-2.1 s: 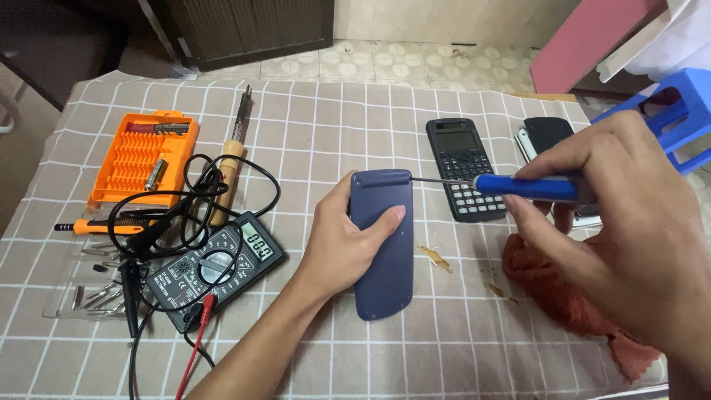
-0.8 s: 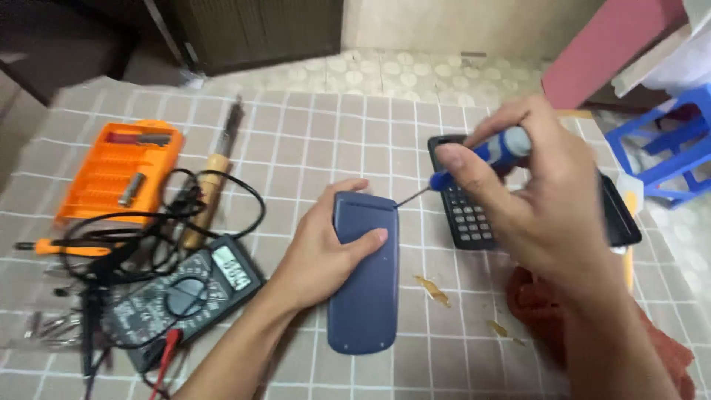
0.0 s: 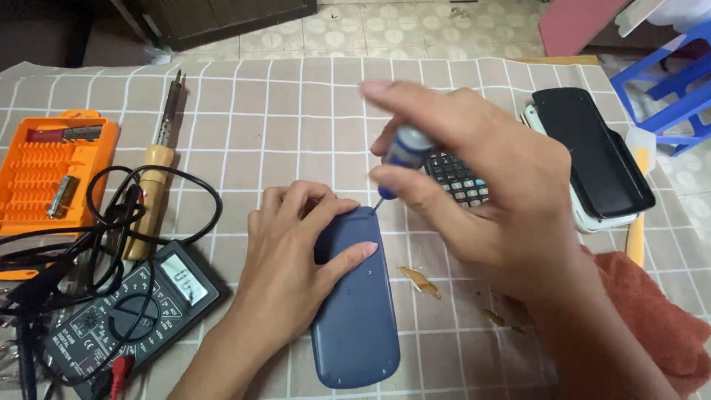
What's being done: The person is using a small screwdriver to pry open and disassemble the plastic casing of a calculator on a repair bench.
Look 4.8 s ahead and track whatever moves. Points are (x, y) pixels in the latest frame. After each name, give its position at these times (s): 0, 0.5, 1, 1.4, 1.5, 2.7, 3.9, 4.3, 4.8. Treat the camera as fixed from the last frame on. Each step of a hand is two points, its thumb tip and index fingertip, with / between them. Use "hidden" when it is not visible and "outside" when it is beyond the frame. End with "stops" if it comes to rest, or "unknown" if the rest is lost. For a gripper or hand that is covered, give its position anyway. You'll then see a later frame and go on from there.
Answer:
blue-handled screwdriver: (393, 178) (385, 175) (398, 169) (406, 165) (409, 168) (392, 175) (394, 192) (399, 181) (401, 175)
right hand: (372, 166)/(372, 100) (356, 139)/(377, 81) (416, 97)/(403, 47) (389, 97)/(410, 74) (400, 98)/(406, 81) (398, 123)/(393, 59) (354, 140)/(375, 127) (362, 120)/(387, 60) (381, 113)/(402, 68)

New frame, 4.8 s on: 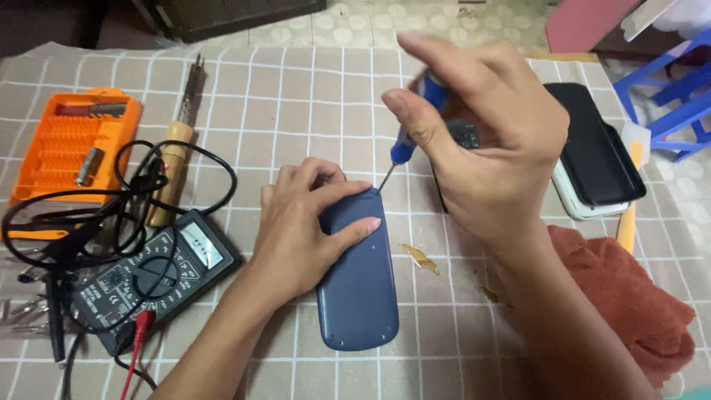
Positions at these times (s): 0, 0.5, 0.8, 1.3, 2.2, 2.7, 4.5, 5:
navy blue calculator: (358, 269) (357, 270) (357, 270) (357, 270) (364, 293) (346, 268) (302, 230) (305, 231)
blue-handled screwdriver: (407, 142) (401, 145) (409, 144) (414, 146) (483, 133) (482, 119) hidden hidden
left hand: (377, 224)/(371, 190) (377, 224)/(371, 190) (377, 225)/(372, 187) (376, 223)/(376, 189) (386, 257)/(380, 201) (368, 223)/(364, 186) (314, 179)/(298, 145) (322, 183)/(307, 142)
right hand: (390, 86)/(411, 44) (395, 101)/(411, 49) (413, 86)/(424, 56) (404, 88)/(423, 74) (547, 53)/(517, 54) (583, 34)/(568, 32) unknown

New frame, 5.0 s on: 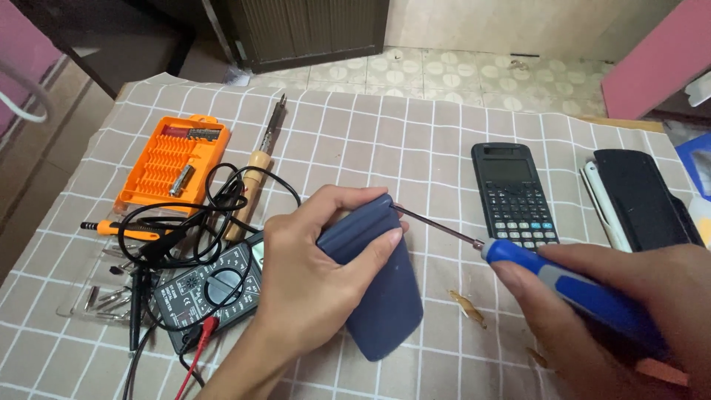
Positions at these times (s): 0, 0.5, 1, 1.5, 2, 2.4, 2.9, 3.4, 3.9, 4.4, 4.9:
navy blue calculator: (373, 276) (373, 282) (371, 287) (357, 298) (362, 250) (358, 219) (432, 283) (405, 317) (389, 315) (390, 315) (397, 318)
blue-handled screwdriver: hidden (524, 266) (517, 290) (527, 297) (575, 200) (482, 181) (513, 182) (449, 203) outside (699, 239) (660, 222)
left hand: (394, 233)/(386, 195) (394, 239)/(383, 204) (396, 246)/(386, 209) (390, 252)/(381, 219) (359, 198)/(340, 167) (321, 172)/(308, 150) (432, 278)/(433, 256) (418, 254)/(406, 278) (409, 247)/(365, 272) (411, 245)/(364, 271) (423, 253)/(382, 278)

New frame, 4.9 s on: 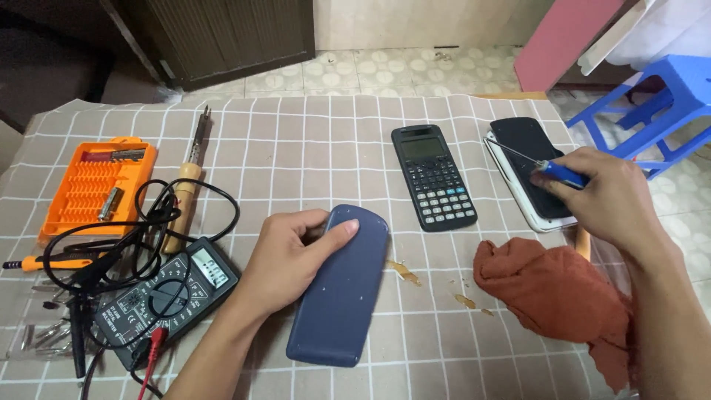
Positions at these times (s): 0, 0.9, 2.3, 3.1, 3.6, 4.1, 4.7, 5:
navy blue calculator: (339, 286) (336, 282) (339, 291) (343, 294) (344, 294) (343, 293) (345, 293) (329, 275)
blue-handled screwdriver: (547, 169) (424, 162) (367, 199) (370, 201) (367, 199) (371, 183) (371, 182) (391, 154)
left hand: (354, 225)/(321, 253) (350, 224)/(357, 237) (356, 233)/(358, 247) (363, 236)/(366, 247) (364, 236)/(367, 250) (361, 234)/(370, 233) (363, 236)/(374, 229) (342, 216)/(350, 215)
right hand: (537, 180)/(539, 172) (399, 185)/(406, 192) (360, 218)/(379, 224) (368, 217)/(376, 224) (361, 221)/(372, 220) (357, 214)/(364, 214) (359, 210)/(367, 219) (386, 180)/(371, 168)

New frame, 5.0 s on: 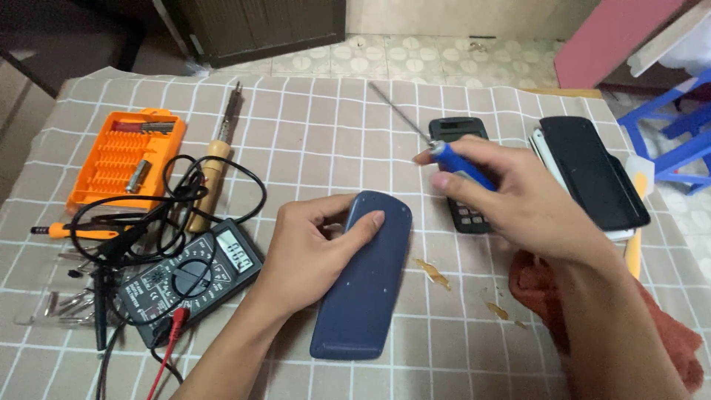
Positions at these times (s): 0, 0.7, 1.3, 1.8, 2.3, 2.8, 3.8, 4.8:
navy blue calculator: (362, 276) (345, 252) (346, 252) (346, 261) (347, 272) (339, 285) (349, 289) (344, 296)
blue-handled screwdriver: (441, 152) (465, 188) (459, 191) (496, 213) (512, 243) (514, 239) (505, 242) (495, 254)
left hand: (380, 214)/(388, 213) (349, 193)/(359, 177) (352, 191)/(363, 176) (357, 200)/(360, 173) (370, 210)/(365, 181) (365, 217)/(368, 195) (365, 216)/(368, 213) (363, 225)/(358, 227)
right hand: (433, 180)/(415, 165) (458, 206)/(458, 173) (456, 209)/(454, 177) (515, 228)/(502, 189) (506, 279)/(529, 208) (502, 281)/(529, 222) (516, 261)/(522, 229) (506, 255)/(496, 303)

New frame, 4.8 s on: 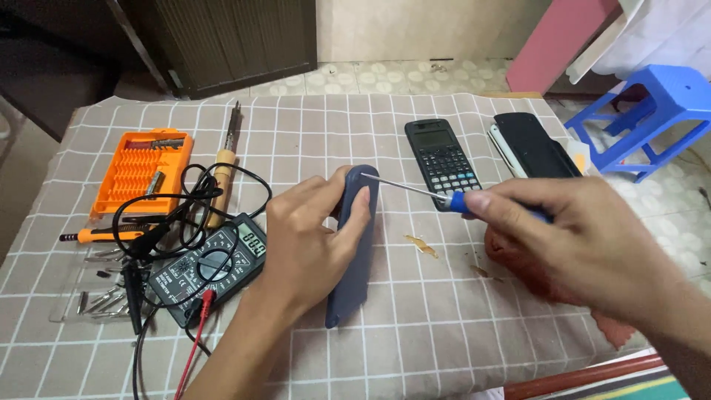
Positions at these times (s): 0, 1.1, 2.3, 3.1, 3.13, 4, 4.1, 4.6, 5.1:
blue-handled screwdriver: (463, 202) (465, 181) (466, 183) (459, 192) (460, 192) (467, 202) (473, 201) (462, 205) (477, 214)
left hand: (363, 188)/(359, 191) (362, 186)/(365, 184) (362, 188)/(358, 195) (360, 188)/(365, 188) (359, 188)/(364, 189) (366, 193)/(366, 182) (367, 194)/(367, 180) (364, 191)/(365, 184) (371, 201)/(370, 186)
right hand: (471, 200)/(469, 240) (481, 194)/(482, 173) (475, 191)/(480, 168) (452, 219)/(474, 191) (462, 219)/(478, 184) (471, 190)/(489, 234) (477, 195)/(485, 221) (470, 218)/(480, 198) (474, 227)/(474, 239)

